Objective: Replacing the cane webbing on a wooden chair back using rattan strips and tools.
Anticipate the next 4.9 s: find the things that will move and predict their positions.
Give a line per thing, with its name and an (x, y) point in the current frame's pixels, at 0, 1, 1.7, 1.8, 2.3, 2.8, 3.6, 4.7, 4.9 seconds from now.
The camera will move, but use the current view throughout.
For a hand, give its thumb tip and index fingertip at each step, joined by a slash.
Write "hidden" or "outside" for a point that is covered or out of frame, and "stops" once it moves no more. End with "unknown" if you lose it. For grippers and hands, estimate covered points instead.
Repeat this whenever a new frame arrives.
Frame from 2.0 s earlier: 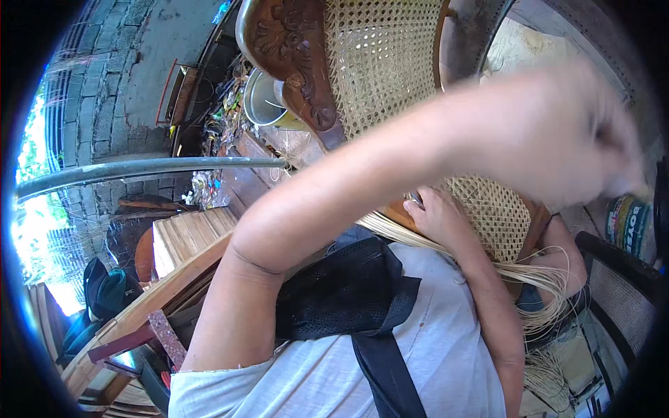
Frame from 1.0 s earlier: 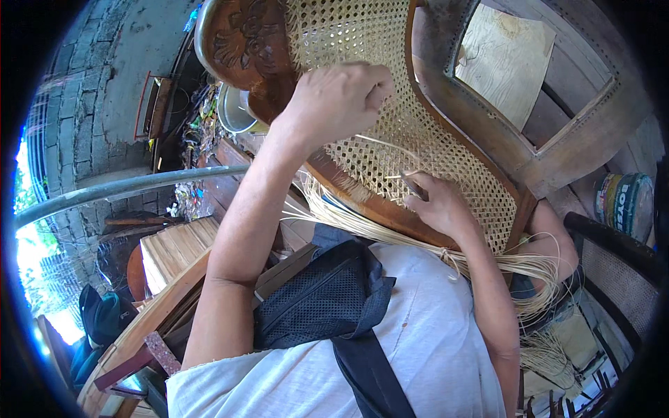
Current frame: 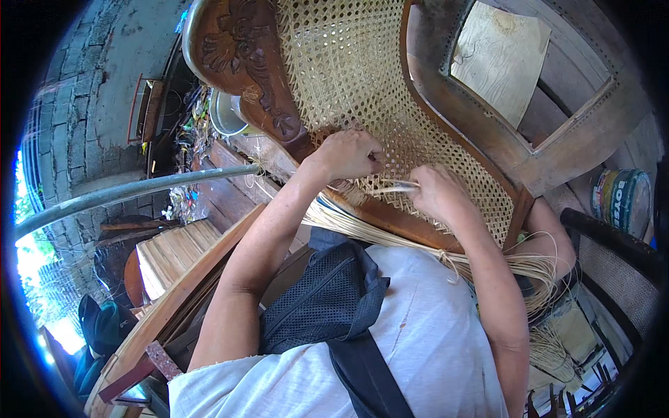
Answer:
thin rattan strip: (385, 190) (392, 173) (418, 173) (422, 173) (443, 173) (390, 200) (376, 214) (384, 202) (390, 199)
small metal weaving tool: (406, 185) (403, 176) (430, 177) (434, 177) (457, 177) (411, 185) hidden hidden hidden
left hand: (378, 167)/(374, 161) (376, 171)/(380, 169) (326, 105)/(333, 103) (328, 113)/(334, 106) (417, 163)/(426, 161) (391, 169)/(385, 162) (390, 178)/(388, 172) (401, 173)/(393, 164) (403, 169)/(394, 161)
right hand: (418, 189)/(417, 182) (405, 187)/(415, 184) (402, 181)/(412, 176) (403, 179)/(413, 177) (462, 179)/(481, 181) (423, 186)/(423, 182) (433, 179)/(439, 179) (428, 181)/(425, 174) (429, 181)/(428, 173)

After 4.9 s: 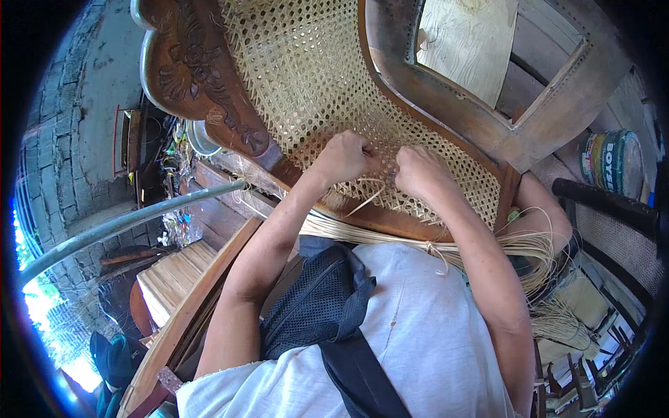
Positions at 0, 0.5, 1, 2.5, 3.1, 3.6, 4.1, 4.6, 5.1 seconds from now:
thin rattan strip: (371, 198) (367, 198) (428, 162) hidden hidden hidden (441, 153) (440, 157) (445, 158)
small metal weaving tool: hidden (394, 178) hidden hidden (380, 128) (427, 131) (470, 137) (506, 144) (518, 149)
left hand: (379, 165)/(371, 158) (381, 169)/(372, 163) (390, 170)/(394, 162) (376, 168)/(372, 162) (329, 140)/(322, 141) (279, 109)/(282, 113) (344, 160)/(334, 159) (345, 171)/(343, 168) (339, 165)/(334, 159)
right hand: (408, 174)/(406, 166) (409, 171)/(408, 164) (457, 160)/(472, 160) (434, 153)/(437, 150) (376, 136)/(382, 139) (364, 148)/(366, 140) (479, 150)/(477, 145) (513, 145)/(515, 142) (520, 149)/(523, 147)

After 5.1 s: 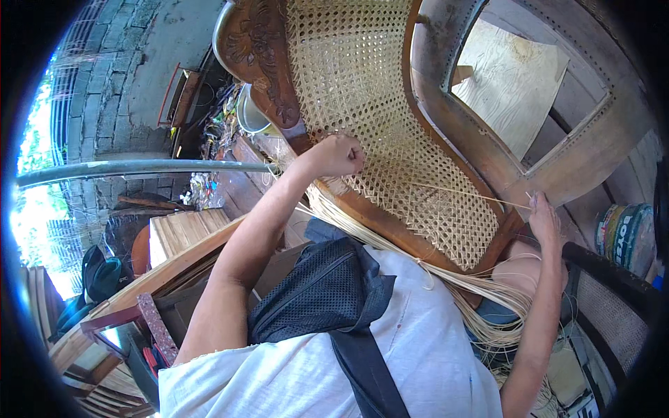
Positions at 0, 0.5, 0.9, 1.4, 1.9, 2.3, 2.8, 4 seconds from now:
thin rattan strip: (460, 192) (523, 146) (407, 148) (352, 144) (354, 138) (354, 140) (461, 180) hidden
small metal weaving tool: (531, 200) (585, 156) (506, 177) (431, 197) (417, 191) (420, 188) hidden hidden
left hand: (360, 170)/(358, 164) (478, 141)/(475, 148) (479, 153)/(482, 145) (408, 177)/(406, 170) (408, 173)/(400, 160) (408, 179)/(400, 164) (444, 181)/(445, 174) (416, 182)/(413, 178)
right hand: (533, 200)/(536, 199) (581, 110)/(568, 110) (398, 200)/(403, 183) (437, 200)/(436, 195) (429, 193)/(429, 192) (432, 192)/(433, 186) (471, 181)/(486, 185) (447, 196)/(451, 196)

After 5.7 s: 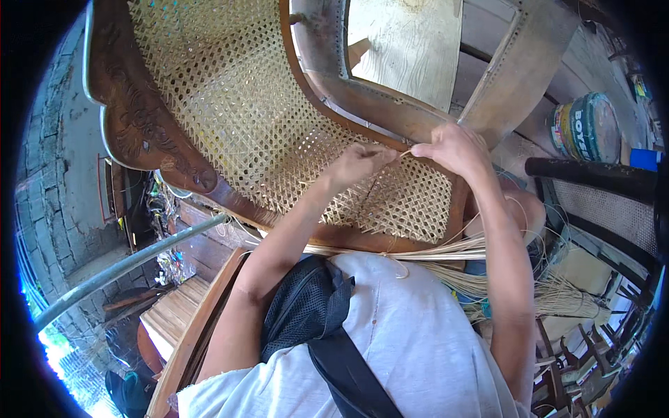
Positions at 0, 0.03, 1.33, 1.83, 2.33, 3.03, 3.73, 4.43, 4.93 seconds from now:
thin rattan strip: (405, 153) (401, 151) (398, 172) (348, 181) (390, 169) (419, 163) (403, 169) (385, 177) (390, 178)
small metal weaving tool: hidden hidden hidden (380, 154) (416, 148) (468, 139) (384, 179) (394, 176) (400, 175)
left hand: (389, 166)/(387, 165) (388, 160)/(388, 160) (354, 186)/(341, 172) (331, 184)/(327, 178) (341, 188)/(337, 184) (344, 187)/(342, 183) (410, 130)/(408, 132) (375, 164)/(362, 155) (385, 168)/(375, 159)
right hand: (422, 155)/(441, 156) (416, 155)/(434, 157) (424, 165)/(433, 164) (377, 166)/(381, 163) (424, 156)/(427, 152) (480, 140)/(478, 131) (389, 192)/(391, 175) (406, 175)/(403, 170) (407, 170)/(419, 166)

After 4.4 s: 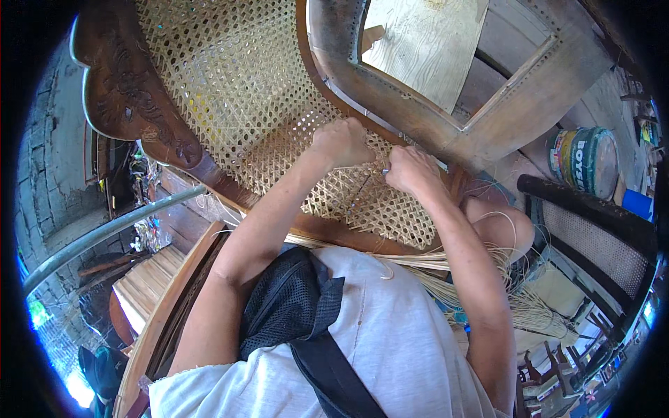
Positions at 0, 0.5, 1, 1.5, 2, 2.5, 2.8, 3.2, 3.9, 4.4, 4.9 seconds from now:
thin rattan strip: (376, 170) (381, 171) (393, 166) (405, 160) (418, 155) hidden hidden hidden (421, 158) (437, 156) (410, 156)
small metal weaving tool: (386, 170) (392, 170) (399, 171) (399, 170) (400, 169) (400, 169) hidden hidden hidden hidden (423, 165)
left hand: (368, 155)/(356, 144) (377, 161)/(368, 149) (385, 158)/(379, 154) (382, 163)/(377, 157) (407, 150)/(398, 149) (391, 158)/(379, 152) (391, 160)/(375, 151) (388, 164)/(383, 157) (373, 168)/(369, 163) (391, 157)/(387, 154) (400, 148)/(392, 143)
right hand: (399, 171)/(396, 166) (400, 166)/(413, 164) (409, 170)/(412, 167) (409, 167)/(408, 162) (442, 154)/(456, 154) (418, 166)/(415, 160) (413, 164)/(410, 158) (430, 165)/(434, 162) (442, 160)/(436, 152) (481, 143)/(480, 135) (431, 172)/(433, 165)

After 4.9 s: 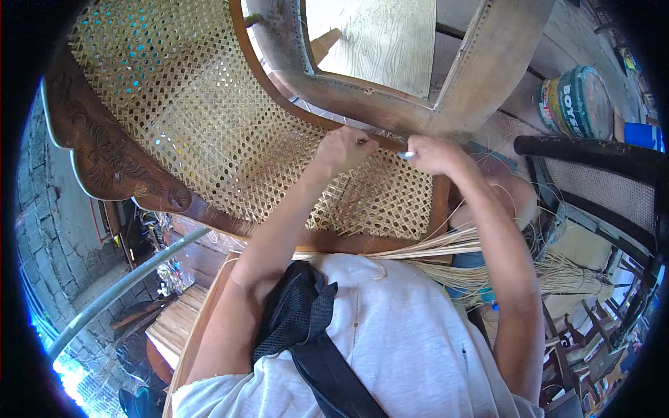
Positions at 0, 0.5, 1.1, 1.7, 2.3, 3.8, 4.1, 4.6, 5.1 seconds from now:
thin rattan strip: (389, 149) (397, 150) (407, 151) (401, 153) (395, 156) (404, 155) (405, 154) (416, 149) (432, 139)
small metal weaving tool: (406, 155) hidden hidden (403, 157) hidden hidden (424, 127) (449, 120) (475, 113)
left hand: (376, 144)/(369, 141) (372, 150)/(362, 143) (400, 150)/(389, 141) (385, 152)/(383, 148) (384, 152)/(378, 149) (389, 158)/(385, 152) (384, 154)/(372, 142) (378, 162)/(376, 156) (378, 170)/(384, 153)
right hand: (415, 160)/(417, 152) (402, 153)/(399, 149) (427, 146)/(435, 137) (413, 153)/(411, 148) (405, 161)/(411, 157) (428, 145)/(432, 139) (414, 146)/(422, 138) (449, 140)/(446, 139) (479, 119)/(479, 113)

